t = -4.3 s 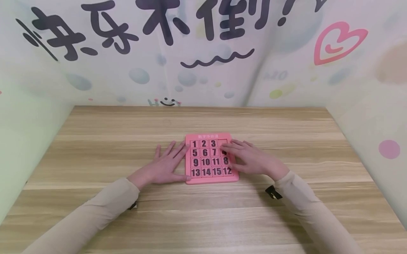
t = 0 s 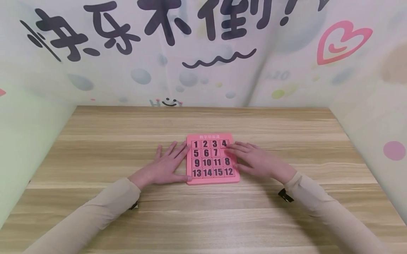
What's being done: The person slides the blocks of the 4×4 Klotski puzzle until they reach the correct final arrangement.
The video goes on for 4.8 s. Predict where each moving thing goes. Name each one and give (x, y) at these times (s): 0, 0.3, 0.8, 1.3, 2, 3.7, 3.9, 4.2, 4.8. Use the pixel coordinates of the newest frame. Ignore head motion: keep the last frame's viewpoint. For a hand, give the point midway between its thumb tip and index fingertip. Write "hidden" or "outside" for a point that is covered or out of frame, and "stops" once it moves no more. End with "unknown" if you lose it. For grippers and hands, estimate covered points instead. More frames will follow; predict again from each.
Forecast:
pink tile number 8: (227, 162) (227, 162) (227, 162) (227, 162) (227, 161) (226, 157) (226, 156) (226, 154) (226, 152)
right hand: (229, 158) (231, 162) (233, 165) (235, 168) (236, 173) (234, 169) (234, 168) (234, 166) (233, 163)

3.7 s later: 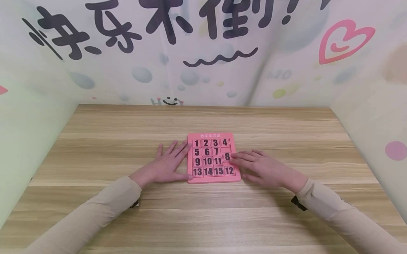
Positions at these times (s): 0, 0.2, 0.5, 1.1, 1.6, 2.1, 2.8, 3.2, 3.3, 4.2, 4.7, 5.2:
right hand: (235, 168) (235, 167) (235, 165) (234, 162) (233, 162) (233, 162) (236, 169) (237, 172) (237, 173) (237, 181) (238, 180) (237, 177)

